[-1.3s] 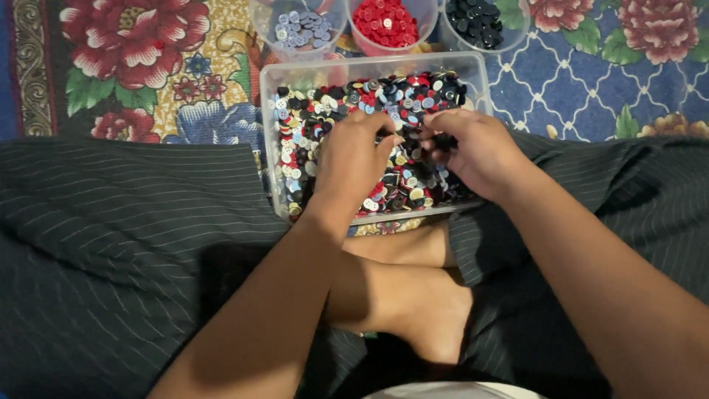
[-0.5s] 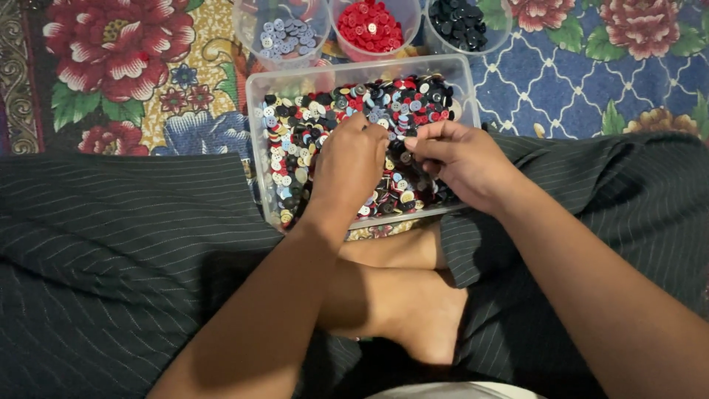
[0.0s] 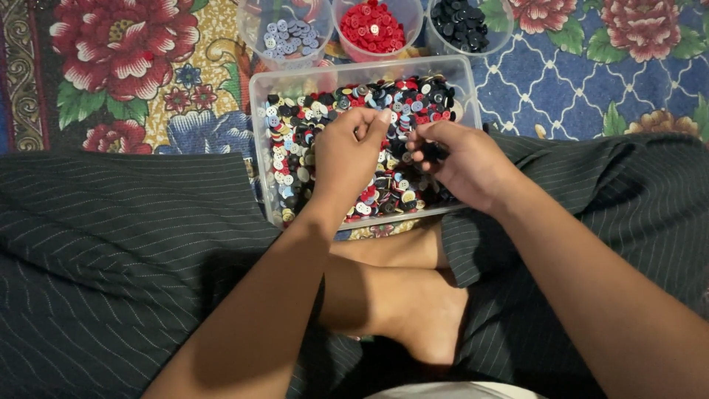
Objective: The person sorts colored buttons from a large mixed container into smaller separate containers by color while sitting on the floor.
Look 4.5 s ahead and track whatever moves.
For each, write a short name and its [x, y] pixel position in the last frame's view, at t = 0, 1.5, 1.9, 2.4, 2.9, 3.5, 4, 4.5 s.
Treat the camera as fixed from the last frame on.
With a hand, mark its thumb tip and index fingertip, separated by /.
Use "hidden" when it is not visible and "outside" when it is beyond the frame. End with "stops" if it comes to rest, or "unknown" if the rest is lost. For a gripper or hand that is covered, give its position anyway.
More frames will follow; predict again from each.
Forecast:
handful of black buttons: [433, 152] hidden hidden [428, 141] [430, 143] [433, 146] [423, 154] [417, 159]
left hand: [385, 117]/[382, 129] [381, 144]/[374, 137] [377, 134]/[374, 133] [375, 130]/[371, 136] [339, 101]/[353, 129] [369, 123]/[352, 122] [359, 116]/[355, 118] [385, 129]/[378, 134]
right hand: [419, 127]/[409, 131] [403, 124]/[408, 132] [402, 127]/[410, 131] [419, 124]/[417, 123] [400, 125]/[402, 120] [418, 125]/[415, 126] [409, 137]/[408, 137] [404, 143]/[402, 139]

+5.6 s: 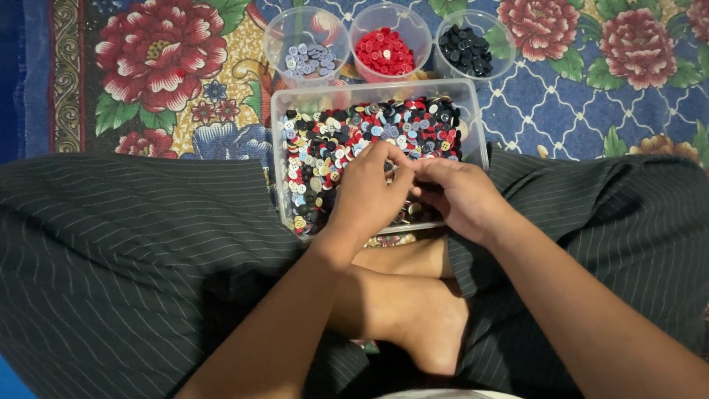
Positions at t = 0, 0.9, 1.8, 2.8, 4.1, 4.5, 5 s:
handful of black buttons: [430, 188] [482, 56] hidden hidden hidden hidden hidden
left hand: [406, 167]/[405, 166] [400, 161]/[401, 160] [489, 51]/[493, 61] [394, 207]/[381, 190] [389, 213]/[331, 151] [395, 211]/[343, 160] [406, 157]/[365, 145]
right hand: [420, 168]/[408, 164] [465, 75]/[459, 65] [505, 144]/[491, 129] [411, 197]/[408, 178] [395, 201]/[439, 163] [392, 189]/[432, 167] [394, 135]/[405, 152]

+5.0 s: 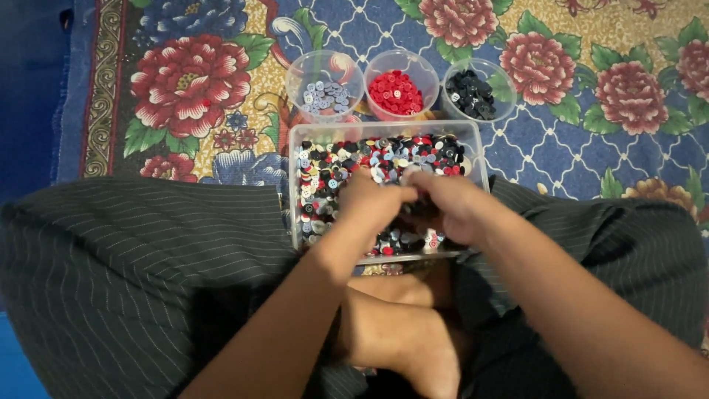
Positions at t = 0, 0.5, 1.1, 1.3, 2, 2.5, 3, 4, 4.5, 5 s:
left hand: [415, 194]/[377, 181] [385, 200]/[341, 166] [383, 240]/[355, 199] [392, 218]/[363, 193] [386, 217]/[367, 154] [387, 227]/[371, 185] [389, 197]/[392, 186] [388, 208]/[417, 195] [407, 214]/[402, 196] [401, 224]/[406, 201]
right hand: [404, 173]/[415, 188] [444, 181]/[442, 170] [401, 233]/[424, 215] [400, 214]/[405, 204] [407, 201]/[414, 146] [417, 220]/[413, 188] [453, 203]/[435, 180] [451, 186]/[449, 177] [425, 218]/[430, 206] [425, 212]/[430, 202]

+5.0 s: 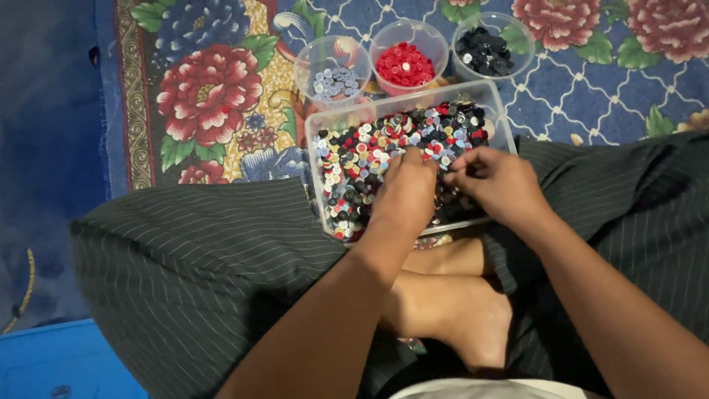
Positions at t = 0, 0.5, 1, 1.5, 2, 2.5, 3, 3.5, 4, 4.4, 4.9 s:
left hand: [423, 198]/[426, 174] [419, 185]/[415, 184] [435, 184]/[438, 175] [434, 183]/[435, 176] [423, 166]/[419, 163] [413, 166]/[409, 165] [407, 178]/[406, 175] [387, 175]/[376, 176] [426, 190]/[424, 177] [423, 177]/[420, 177] [418, 171]/[419, 172]
right hand: [448, 182]/[454, 171] [460, 167]/[462, 157] [459, 168]/[460, 160] [464, 163]/[460, 158] [469, 169]/[457, 165] [436, 195]/[445, 186] [457, 163]/[466, 162] [451, 188]/[459, 175] [444, 180]/[445, 172] [450, 189]/[452, 177] [460, 178]/[459, 163]

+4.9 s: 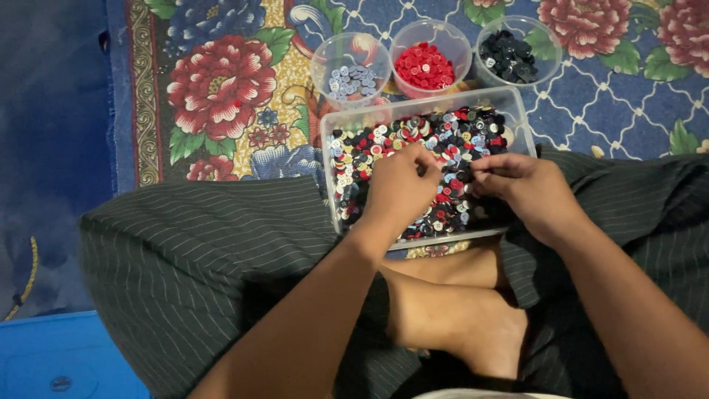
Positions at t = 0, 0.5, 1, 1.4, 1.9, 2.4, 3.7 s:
left hand: [434, 173]/[435, 173] [428, 178]/[436, 177] [429, 178]/[431, 182] [433, 173]/[432, 182] [430, 149]/[432, 151] [419, 157]/[425, 150] [416, 161]/[414, 163]
right hand: [477, 181]/[475, 165] [489, 167]/[476, 158] [490, 173]/[477, 166] [489, 159]/[479, 166] [474, 154]/[477, 154] [467, 146]/[467, 140] [448, 151]/[449, 147]

